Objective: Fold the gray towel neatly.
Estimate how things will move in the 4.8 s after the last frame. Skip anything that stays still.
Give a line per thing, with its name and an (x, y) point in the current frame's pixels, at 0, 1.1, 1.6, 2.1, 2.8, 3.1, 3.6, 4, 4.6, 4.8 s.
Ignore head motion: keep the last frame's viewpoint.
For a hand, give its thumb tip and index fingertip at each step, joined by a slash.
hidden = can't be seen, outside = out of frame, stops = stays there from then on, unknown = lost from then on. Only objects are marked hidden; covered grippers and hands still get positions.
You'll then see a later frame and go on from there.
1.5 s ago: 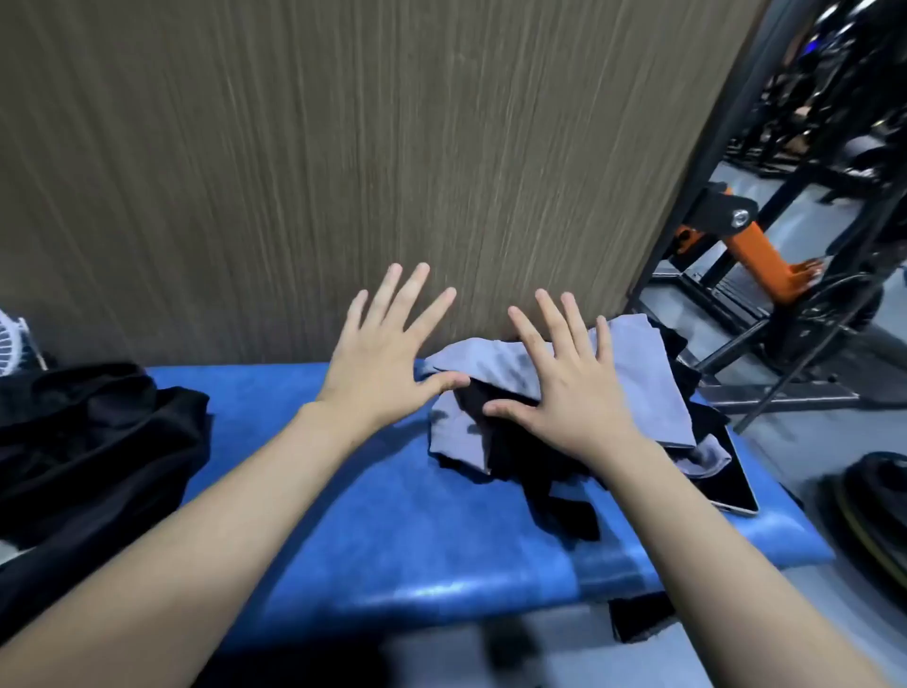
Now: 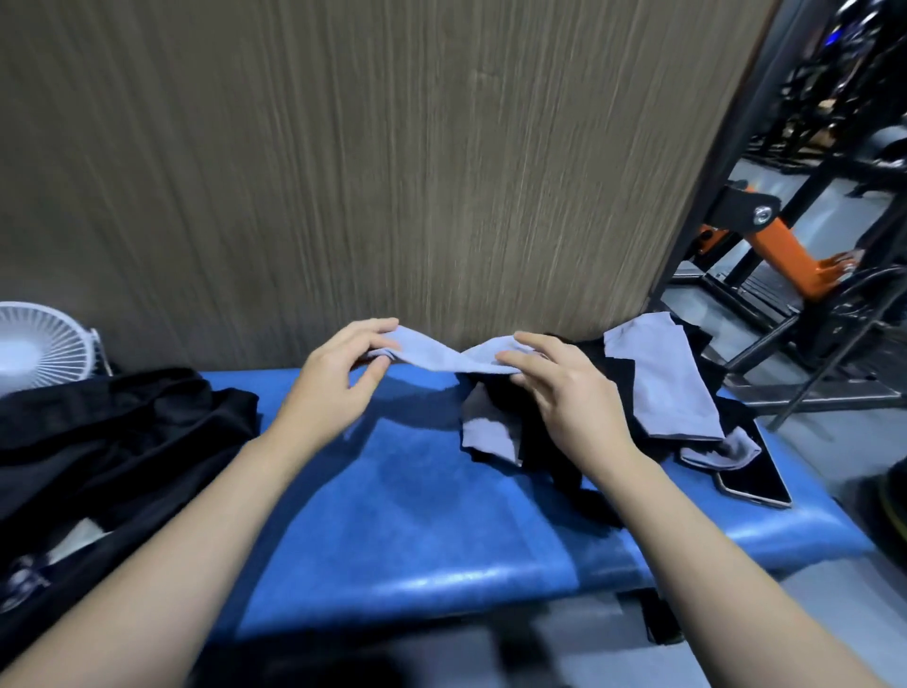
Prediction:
gray towel: (456, 356) (362, 562) (361, 565) (371, 568) (394, 610) (321, 633) (282, 618) (272, 636) (267, 652) (287, 651)
left hand: (372, 364)/(389, 356) (345, 593)/(354, 540) (381, 603)/(395, 522) (398, 580)/(409, 519) (366, 576)/(349, 498) (333, 614)/(310, 488) (315, 619)/(288, 494) (284, 641)/(283, 494) (306, 584)/(303, 505) (328, 596)/(334, 507)
right hand: (516, 376)/(499, 361) (460, 580)/(472, 522) (486, 553)/(468, 529) (488, 540)/(481, 529) (483, 550)/(482, 520) (425, 569)/(403, 529) (348, 614)/(320, 577) (338, 627)/(278, 583) (355, 616)/(364, 522) (362, 609)/(369, 510)

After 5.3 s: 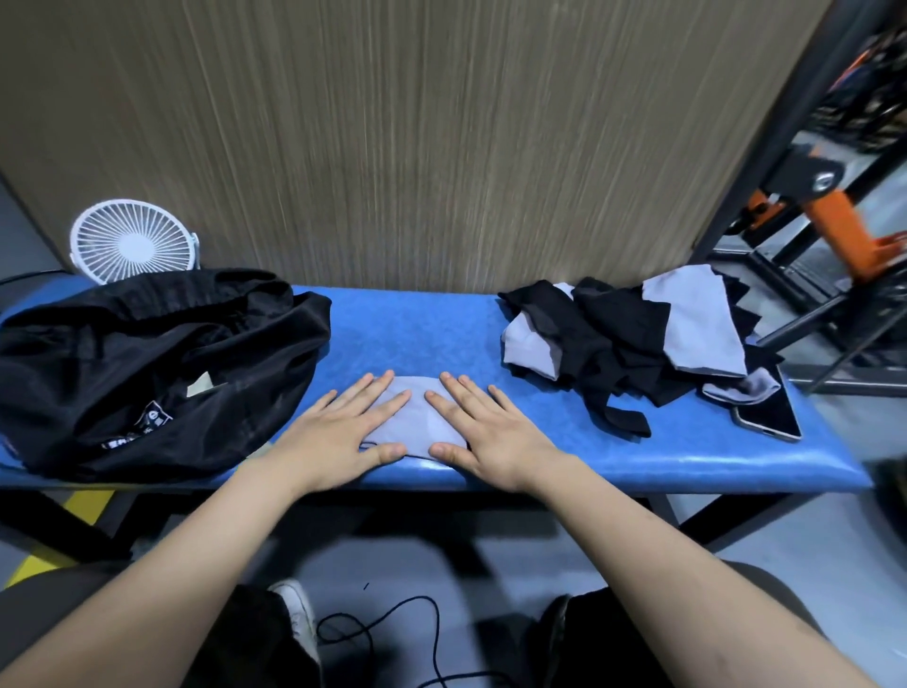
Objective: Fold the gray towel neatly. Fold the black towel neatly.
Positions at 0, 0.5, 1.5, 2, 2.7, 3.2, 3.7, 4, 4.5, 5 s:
gray towel: (415, 417) (437, 416) stops
black towel: (564, 326) (564, 326) (546, 350) (554, 362) (485, 396) (498, 396) (478, 407) (478, 407) (417, 406) (416, 407)
left hand: (405, 446)/(409, 387) (493, 374)/(489, 345) (510, 386)/(521, 332) (486, 339)/(513, 322) (388, 416)/(398, 396) (418, 392)/(423, 388) (404, 439)/(400, 430) (405, 420)/(413, 393) (374, 412)/(390, 372) (371, 391)/(388, 372)
right hand: (434, 447)/(431, 390) (560, 378)/(562, 358) (588, 365)/(576, 356) (632, 390)/(617, 385) (552, 411)/(542, 412) (563, 418)/(552, 415) (554, 423)/(543, 420) (553, 415)/(538, 406) (441, 412)/(420, 402) (402, 414)/(389, 379)

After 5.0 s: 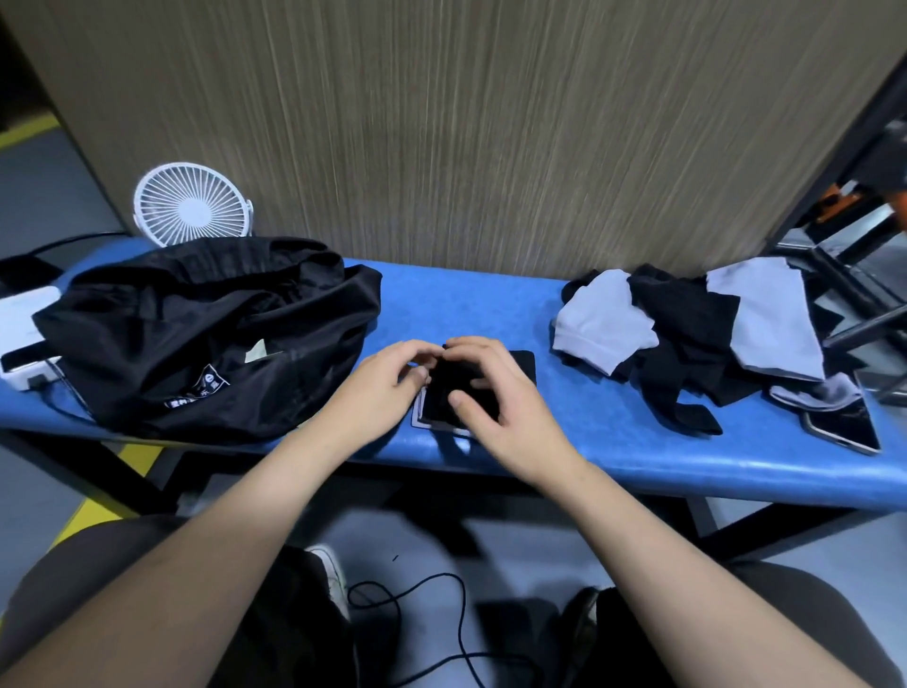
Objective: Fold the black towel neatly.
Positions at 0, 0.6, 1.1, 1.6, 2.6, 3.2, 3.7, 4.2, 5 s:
black towel: (465, 389) (474, 391) (484, 394) (493, 393) (465, 384) (465, 384) (482, 394) (465, 398) (481, 406)
left hand: (423, 370)/(440, 352) (455, 391)/(459, 370) (471, 400)/(476, 354) (483, 384)/(476, 346) (576, 361)/(574, 325) (558, 362)/(559, 327) (455, 352)/(465, 338) (416, 400)/(420, 363) (431, 386)/(425, 390)
right hand: (457, 395)/(446, 359) (499, 405)/(500, 365) (491, 417)/(497, 364) (520, 391)/(523, 356) (616, 345)/(617, 350) (601, 368)/(604, 350) (509, 448)/(508, 365) (458, 443)/(451, 361) (479, 440)/(474, 377)

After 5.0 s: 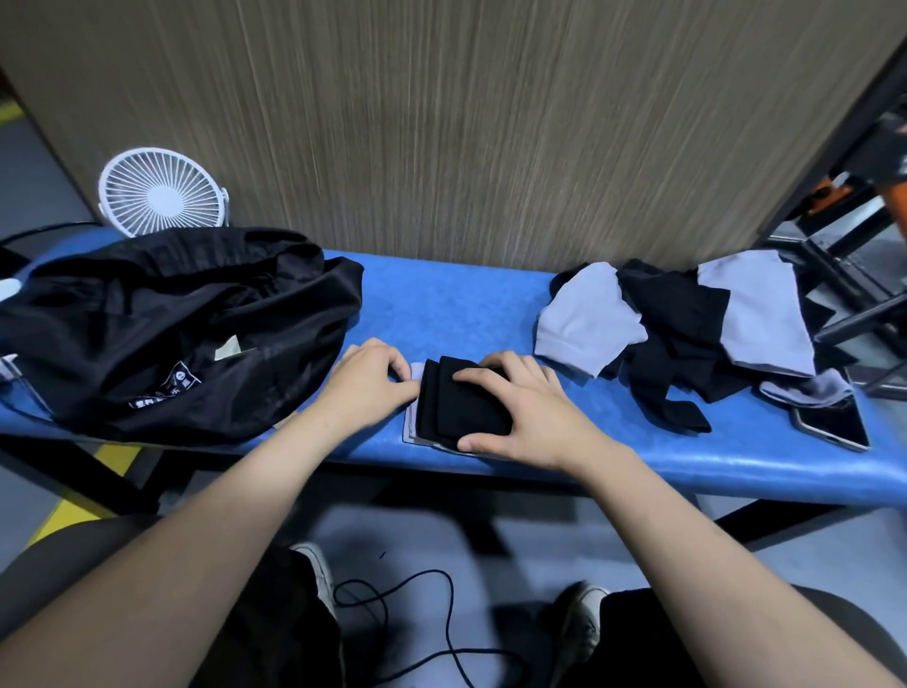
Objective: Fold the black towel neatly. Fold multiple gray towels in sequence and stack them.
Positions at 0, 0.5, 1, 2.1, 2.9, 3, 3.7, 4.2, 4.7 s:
gray towel: (412, 411) (407, 390) (403, 399) (403, 408) stops
black towel: (465, 404) (471, 402) (543, 418) (522, 415) stops
gray towel: (588, 321) (588, 321) (588, 321) (588, 321) (590, 283) (596, 233) (470, 188) (481, 305) (472, 309)
left hand: (413, 384)/(407, 388) (385, 377)/(377, 370) (354, 368)/(346, 358) (476, 377)/(471, 336) (505, 301)/(498, 275) (500, 296)/(489, 264) (428, 284)/(419, 242) (423, 319)/(431, 299) (433, 311)/(432, 303)
right hand: (461, 440)/(458, 374) (489, 449)/(482, 377) (553, 457)/(542, 384) (561, 375)/(563, 335) (618, 272)/(613, 267) (620, 238)/(614, 236) (525, 187)/(513, 195) (559, 295)/(565, 284) (520, 311)/(528, 292)

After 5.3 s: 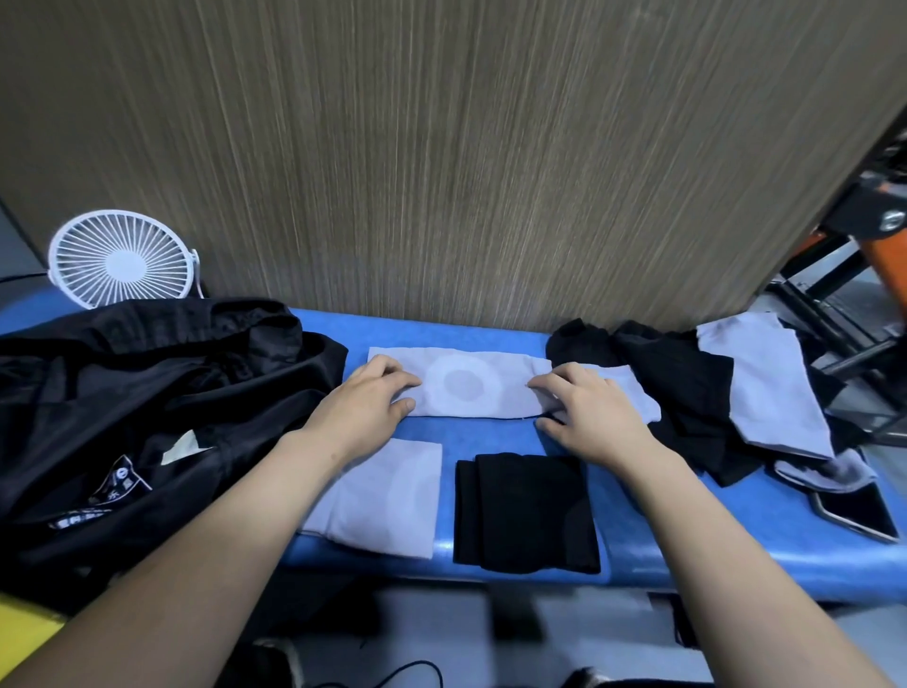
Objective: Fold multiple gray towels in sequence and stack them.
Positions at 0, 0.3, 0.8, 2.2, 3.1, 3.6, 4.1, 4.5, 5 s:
gray towel: (463, 383) (465, 382) (437, 378) (450, 380) (450, 397) (381, 475) (380, 491) (396, 496) (389, 474)
gray towel: (633, 393) (633, 393) (633, 393) (633, 393) (633, 393) (633, 393) (633, 393) (633, 393) (607, 410)
left hand: (410, 394)/(419, 372) (406, 397)/(429, 380) (393, 359)/(400, 342) (410, 394)/(416, 363) (426, 380)/(444, 368) (347, 455)/(359, 429) (344, 468)/(359, 420) (376, 452)/(387, 429) (533, 390)/(534, 369)
right hand: (544, 416)/(534, 384) (546, 391)/(532, 381) (478, 390)/(461, 383) (477, 388)/(478, 370) (473, 412)/(469, 353) (441, 477)/(426, 454) (426, 474)/(416, 453) (462, 442)/(461, 425) (584, 391)/(603, 376)

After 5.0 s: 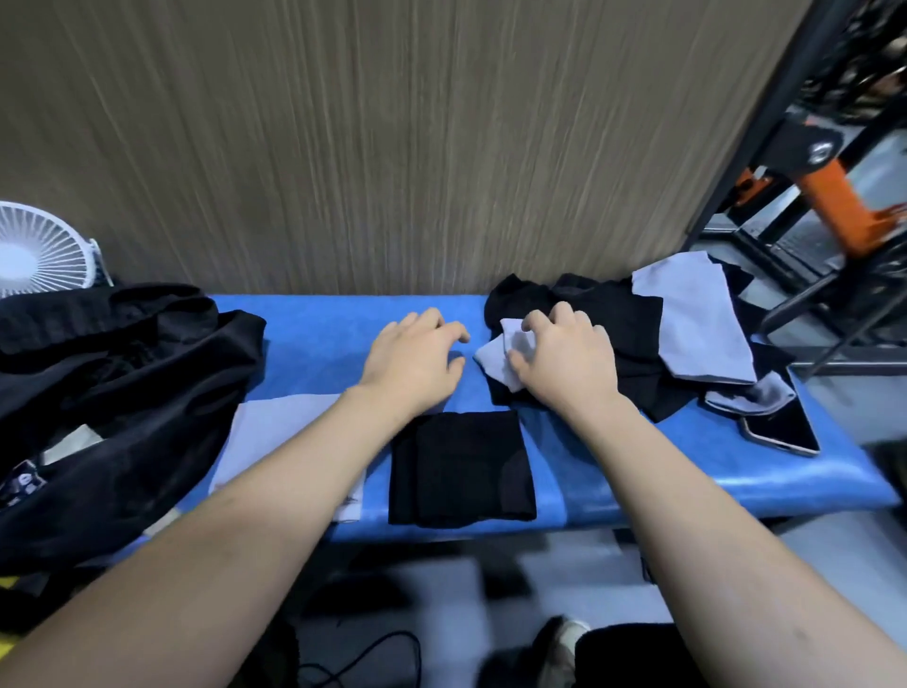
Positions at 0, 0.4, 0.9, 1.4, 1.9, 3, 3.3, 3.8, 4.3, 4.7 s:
gray towel: (510, 352) (509, 357) (501, 363) (408, 290) (367, 341) (389, 347) (398, 347) (404, 342) (371, 344) (350, 341)
left hand: (461, 348)/(463, 328) (490, 347)/(480, 355) (478, 348)/(488, 337) (328, 309)/(360, 305) (308, 326)/(319, 307) (344, 350)/(347, 321) (359, 359)/(378, 345) (350, 354)/(366, 342) (339, 359)/(344, 336) (320, 351)/(340, 316)
right hand: (515, 345)/(535, 328) (502, 336)/(522, 320) (514, 338)/(516, 327) (476, 308)/(463, 271) (421, 320)/(438, 306) (435, 354)/(443, 330) (439, 359)/(453, 325) (473, 344)/(455, 329) (404, 328)/(387, 300) (354, 350)/(348, 328)

